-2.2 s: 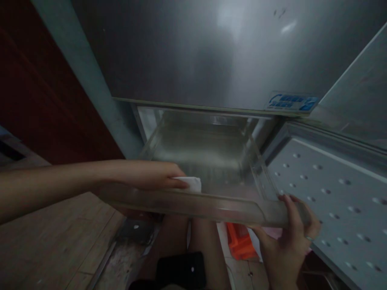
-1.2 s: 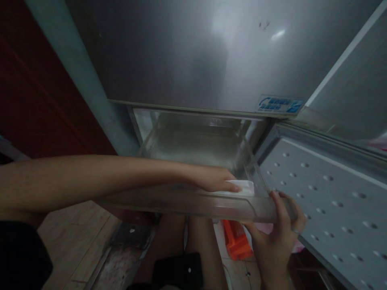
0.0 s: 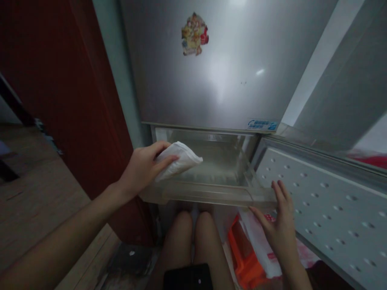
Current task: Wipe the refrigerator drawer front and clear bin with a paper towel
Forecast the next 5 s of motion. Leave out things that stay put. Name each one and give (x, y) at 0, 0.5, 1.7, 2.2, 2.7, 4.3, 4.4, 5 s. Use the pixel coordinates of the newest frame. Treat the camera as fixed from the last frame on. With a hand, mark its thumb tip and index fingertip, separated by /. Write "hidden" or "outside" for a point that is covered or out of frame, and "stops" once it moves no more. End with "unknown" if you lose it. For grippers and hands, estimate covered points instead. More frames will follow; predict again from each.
white paper towel: (178, 160) (219, 245) (336, 265) (252, 201) (247, 187) (166, 177) (191, 180) (273, 189)
left hand: (178, 155)/(175, 155) (225, 238)/(216, 228) (153, 226)/(156, 215) (152, 215)/(153, 197) (152, 205)/(152, 188) unknown
right hand: (250, 203)/(273, 181) (228, 247)/(235, 207) (305, 253)/(305, 238) (235, 214)/(237, 190) (231, 201)/(231, 177) (155, 191)/(145, 175) (183, 192)/(170, 177) (256, 199)/(257, 175)

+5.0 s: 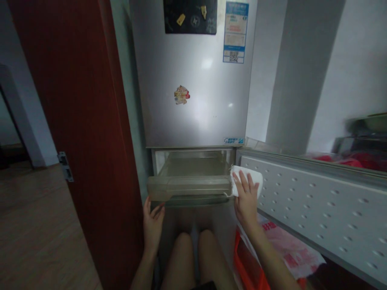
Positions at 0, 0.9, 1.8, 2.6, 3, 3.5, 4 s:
white paper towel: (247, 182) (157, 185) (242, 182) (161, 184) (176, 184) (240, 181) (212, 182)
right hand: (239, 194)/(234, 174) (146, 198)/(140, 182) (239, 194)/(234, 173) (153, 194)/(148, 178) (171, 193)/(161, 180) (239, 190)/(228, 173) (209, 191)/(197, 175)

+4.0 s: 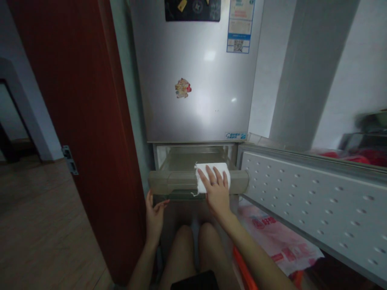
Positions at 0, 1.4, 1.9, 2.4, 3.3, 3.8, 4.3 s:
white paper towel: (213, 177) (241, 177) (191, 180) (159, 183) (233, 183) (172, 183) (169, 180)
right hand: (209, 186)/(198, 170) (237, 191)/(230, 170) (187, 190)/(177, 176) (156, 195)/(144, 183) (230, 196)/(221, 179) (168, 193)/(157, 182) (167, 192)/(154, 181)

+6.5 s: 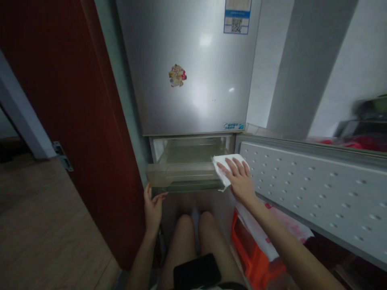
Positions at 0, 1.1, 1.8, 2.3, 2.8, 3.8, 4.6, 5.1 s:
white paper towel: (231, 169) (154, 172) (227, 168) (220, 170) (153, 174) (239, 173) (149, 174) (163, 175)
left hand: (161, 194)/(151, 183) (162, 193)/(153, 186) (161, 194)/(150, 183) (162, 193)/(151, 182) (160, 193)/(157, 187) (161, 194)/(150, 183) unknown
right hand: (229, 175)/(218, 163) (146, 182)/(139, 167) (222, 177)/(217, 163) (214, 182)/(209, 164) (147, 187)/(138, 173) (231, 186)/(229, 166) (143, 186)/(136, 174) (164, 185)/(151, 176)

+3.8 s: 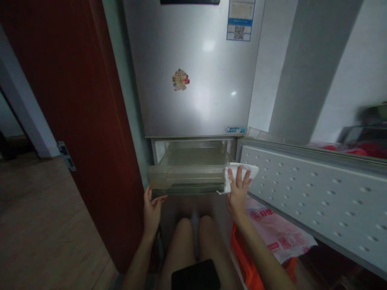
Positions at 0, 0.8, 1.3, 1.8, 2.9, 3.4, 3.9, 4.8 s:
white paper towel: (240, 176) (151, 175) (164, 177) (155, 174) (199, 181) (204, 188) (198, 194) (209, 193)
right hand: (232, 190)/(230, 170) (144, 187)/(137, 175) (165, 187)/(153, 178) (156, 179)/(144, 168) unknown

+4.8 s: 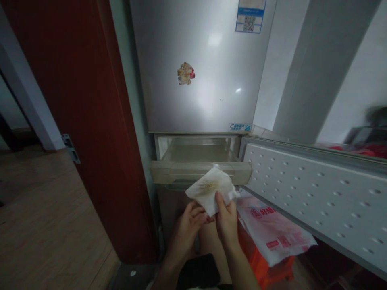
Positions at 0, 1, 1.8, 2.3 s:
white paper towel: (212, 190) (223, 168) (176, 170) (171, 170)
left hand: (203, 211)/(200, 202) (158, 184)/(151, 174) (163, 184)/(155, 173) (162, 185)/(156, 174)
right hand: (220, 192)/(217, 195) (232, 175)/(222, 157) (170, 178)/(166, 163) (167, 177)/(161, 164)

